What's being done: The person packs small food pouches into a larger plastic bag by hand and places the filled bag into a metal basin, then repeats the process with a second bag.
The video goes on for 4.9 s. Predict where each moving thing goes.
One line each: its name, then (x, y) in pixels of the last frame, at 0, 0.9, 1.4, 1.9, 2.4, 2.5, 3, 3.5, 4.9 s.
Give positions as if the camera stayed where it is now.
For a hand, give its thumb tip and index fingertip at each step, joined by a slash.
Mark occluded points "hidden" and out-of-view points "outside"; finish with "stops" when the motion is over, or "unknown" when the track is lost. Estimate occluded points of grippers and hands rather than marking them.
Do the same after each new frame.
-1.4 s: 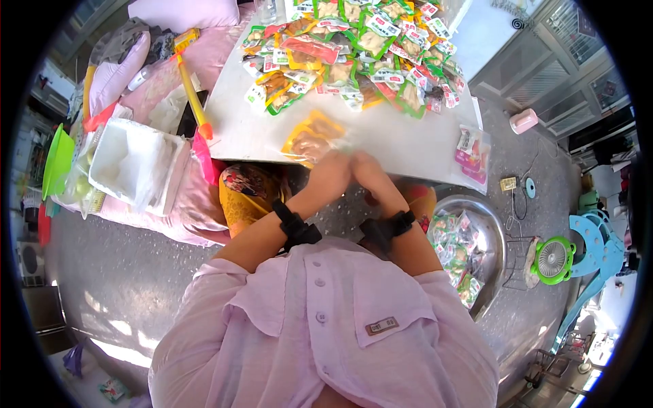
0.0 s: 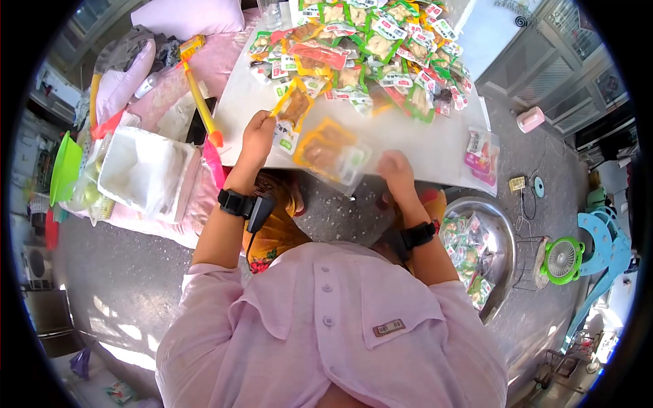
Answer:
clear plastic bag with yellow pouches: (333, 154) (331, 149) (334, 153) (331, 150) (331, 151) (331, 151) (333, 152) (352, 161) (469, 302)
yellow food pouch: (291, 112) (408, 178) (387, 177) (346, 154) (338, 147) (338, 148) (340, 147) (361, 159) hidden
left hand: (273, 121)/(278, 119) (359, 182)/(358, 164) (351, 174)/(352, 168) (361, 178)/(362, 167) (355, 184)/(357, 174) (355, 188)/(358, 175) (345, 191)/(354, 181) (350, 205)/(356, 191) (314, 217)/(315, 209)
right hand: (385, 158)/(383, 155) (425, 190)/(421, 181) (404, 186)/(400, 176) (367, 168)/(360, 166) (360, 164)/(355, 164) (362, 167)/(356, 167) (367, 177)/(360, 178) (376, 160)/(374, 170) (467, 311)/(466, 312)

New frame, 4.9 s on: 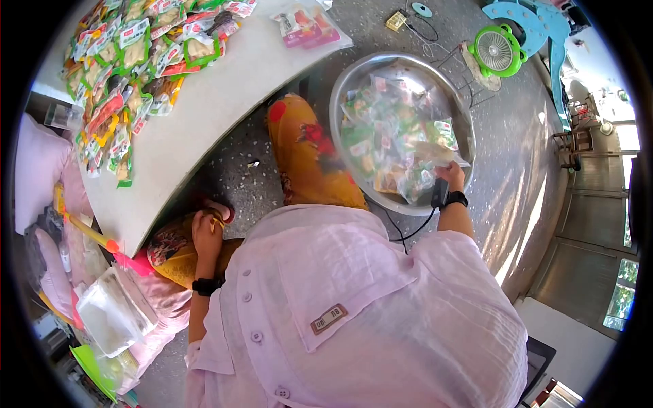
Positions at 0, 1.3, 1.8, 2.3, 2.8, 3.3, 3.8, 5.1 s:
empty clear plastic bag: hidden (109, 316) (106, 319) (94, 267) (129, 206) (131, 204) (133, 202) (136, 201)
green food pouch: (136, 105) (136, 105) (136, 105) (136, 105) (136, 105) (136, 105) (136, 105) (162, 149)
left hand: (216, 224)/(211, 216) (121, 316)/(116, 317) (115, 316)/(118, 318) (108, 257)/(110, 257) (150, 192)/(152, 194) (145, 192)/(145, 193) (162, 188)/(152, 179) (163, 187)/(156, 178)
right hand: (440, 165)/(440, 167) (283, 112)/(281, 103) (279, 114)/(277, 108) (231, 126)/(228, 120) (149, 177)/(153, 173) (149, 160)/(154, 162) (149, 119)/(147, 113) (180, 137)/(183, 124)

